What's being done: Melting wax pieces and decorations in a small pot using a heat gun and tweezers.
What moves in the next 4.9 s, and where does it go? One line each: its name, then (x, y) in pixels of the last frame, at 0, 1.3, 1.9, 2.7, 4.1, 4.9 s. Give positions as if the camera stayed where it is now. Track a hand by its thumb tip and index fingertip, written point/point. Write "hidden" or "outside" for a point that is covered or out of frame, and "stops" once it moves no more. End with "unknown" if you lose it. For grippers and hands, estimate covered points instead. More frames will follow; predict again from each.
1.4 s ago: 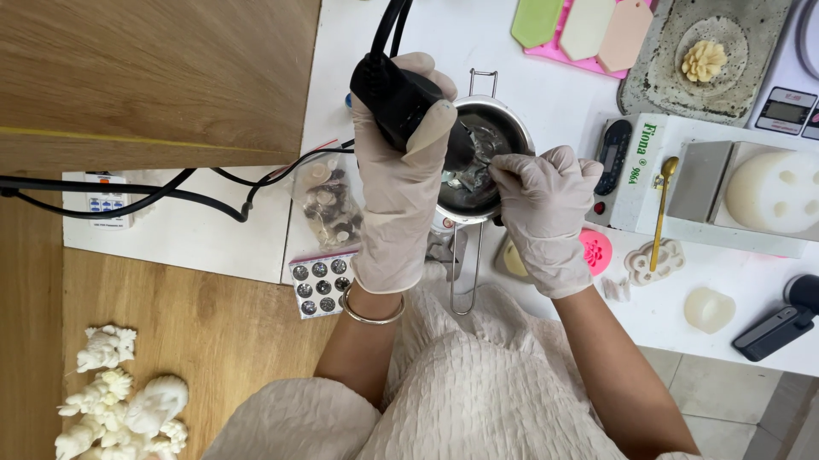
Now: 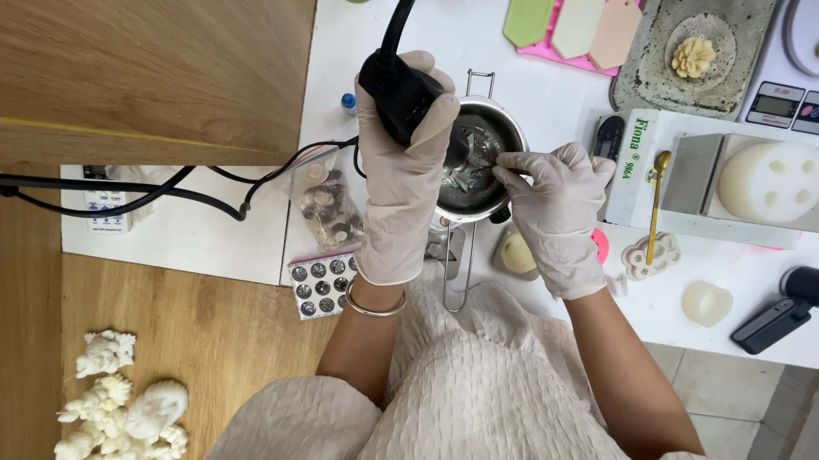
black heat gun: (408, 105) (420, 104) (452, 102) (509, 127) (472, 156) (459, 156)
curved metal tweezers: (493, 165) (499, 151) (555, 167) (582, 215) (609, 286) (598, 282)
left hand: (456, 108)/(413, 66) (383, 75)/(424, 70) (440, 72)/(465, 66) (564, 142)/(522, 98) (518, 175)/(499, 131) (514, 176)/(480, 120)
right hand: (499, 169)/(508, 159) (513, 156)/(507, 150) (545, 170)/(553, 160) (583, 218)/(597, 212) (612, 288)/(623, 283) (602, 287)/(615, 283)

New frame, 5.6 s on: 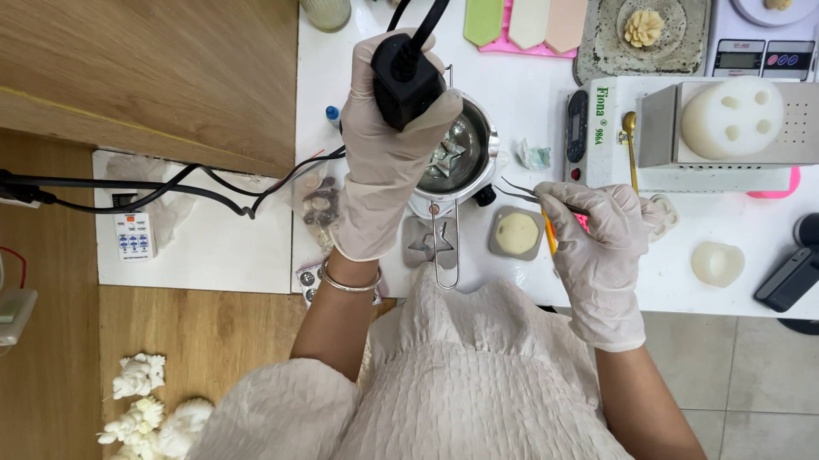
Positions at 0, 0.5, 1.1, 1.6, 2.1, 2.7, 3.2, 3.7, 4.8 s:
black heat gun: (408, 84) (439, 93) (456, 102) (466, 106) (468, 106) (461, 102) stops
left hand: (449, 95)/(423, 56) (485, 101)/(451, 58) (506, 117)/(471, 65) (517, 124)/(480, 70) (516, 124)/(486, 71) (497, 112)/(477, 65) (497, 113)/(481, 64) (497, 113)/(486, 66) (500, 114)/(490, 66)

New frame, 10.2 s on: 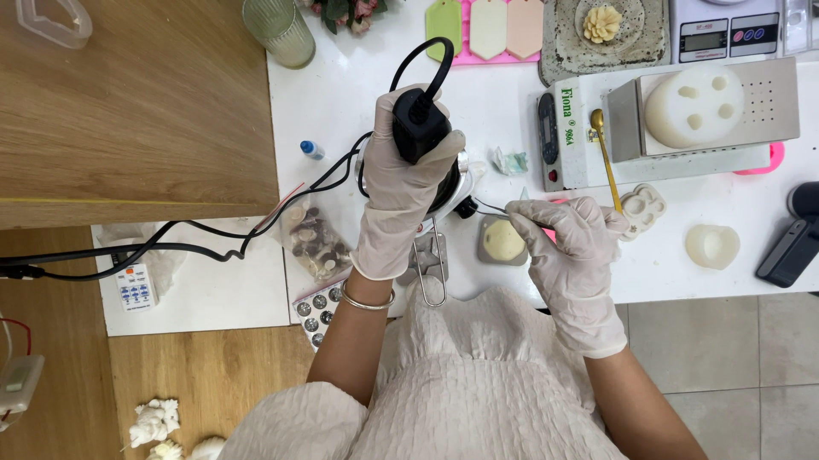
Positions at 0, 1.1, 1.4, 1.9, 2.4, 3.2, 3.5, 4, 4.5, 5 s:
black heat gun: (421, 128) (422, 129) (421, 129) (419, 128) (405, 129) (370, 136) (365, 136) (354, 133) (355, 144) (339, 164)
curved metal tweezers: (511, 215) (512, 216) (512, 216) (512, 216) (501, 212) (445, 170) (428, 157) (466, 154) (456, 157) (452, 152)
left hand: (455, 142)/(438, 98) (457, 142)/(440, 99) (457, 143)/(439, 101) (455, 141)/(439, 98) (444, 139)/(423, 98) (381, 134)/(367, 105) (404, 140)/(370, 105) (323, 113)/(346, 103) (398, 147)/(349, 114) (372, 173)/(337, 133)
right hand: (513, 219)/(517, 207) (512, 223)/(516, 210) (511, 222)/(515, 211) (514, 223)/(520, 209) (500, 217)/(506, 206) (430, 177)/(432, 170) (431, 167)/(438, 160) (489, 144)/(484, 146) (480, 152)/(476, 156) (475, 147)/(474, 153)

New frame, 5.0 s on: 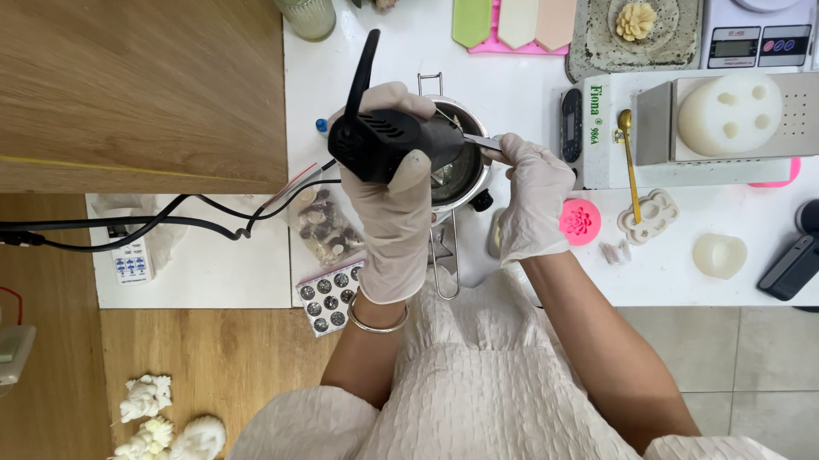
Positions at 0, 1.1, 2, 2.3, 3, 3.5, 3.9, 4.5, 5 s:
black heat gun: (390, 144) (392, 149) (404, 149) (402, 150) (379, 157) (343, 166) (332, 177) (379, 113) (445, 82)
curved metal tweezers: (484, 142) (479, 139) (480, 139) (481, 140) (488, 141) (510, 147) (492, 173) (458, 188) (462, 191)
small grey waxy scrap: (457, 124) (449, 121) (449, 120) (449, 120) (456, 127) (475, 133) (467, 154) (448, 167) (444, 178)
left hand: (429, 157)/(388, 110) (425, 178)/(393, 107) (431, 175)/(396, 105) (430, 182)/(396, 107) (397, 196)/(370, 119) (323, 207)/(320, 117) (297, 217)/(308, 131) (412, 115)/(384, 68) (485, 74)/outside
right hand: (508, 138)/(507, 145) (500, 133)/(501, 137) (499, 132)/(503, 135) (503, 135)/(505, 135) (514, 139)/(508, 140) (532, 147)/(530, 145) (511, 194)/(510, 174) (481, 213)/(468, 196) (493, 208)/(470, 196)

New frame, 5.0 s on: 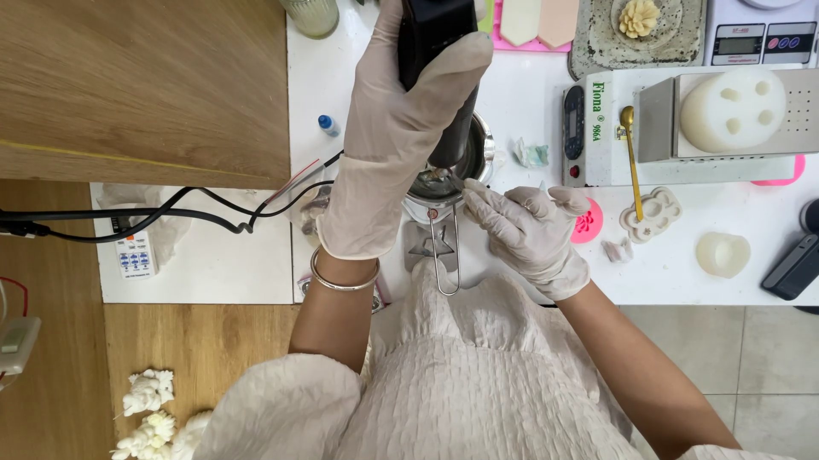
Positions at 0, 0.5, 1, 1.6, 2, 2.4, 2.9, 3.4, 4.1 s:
black heat gun: (442, 70) (452, 71) (415, 58) (360, 103) (361, 110) (364, 108) (336, 85) (314, 95) (307, 94)
curved metal tweezers: (459, 184) (460, 183) (492, 157) (511, 146) (528, 149) (516, 156) (580, 44) (555, 52) (531, 56)
small grey waxy scrap: (442, 172) (440, 172) (461, 146) (487, 128) (552, 61) (552, 61) (552, 61) (552, 61) (508, 55)
left hand: (482, 62)/outside (490, 44)/(470, 2) (425, 13)/outside (369, 85)/(371, 59) (365, 94)/(372, 63) (360, 100)/(371, 64) (320, 70)/(347, 50) (292, 77)/(322, 66) (281, 75)/(315, 68)
right hand: (490, 202)/(467, 190) (491, 204)/(464, 189) (516, 152)/(513, 157) (530, 144)/(531, 145) (556, 152)/(556, 146) (518, 172)/(522, 157) (580, 32)/(588, 33) (572, 43)/(577, 47) (527, 58)/(533, 51)

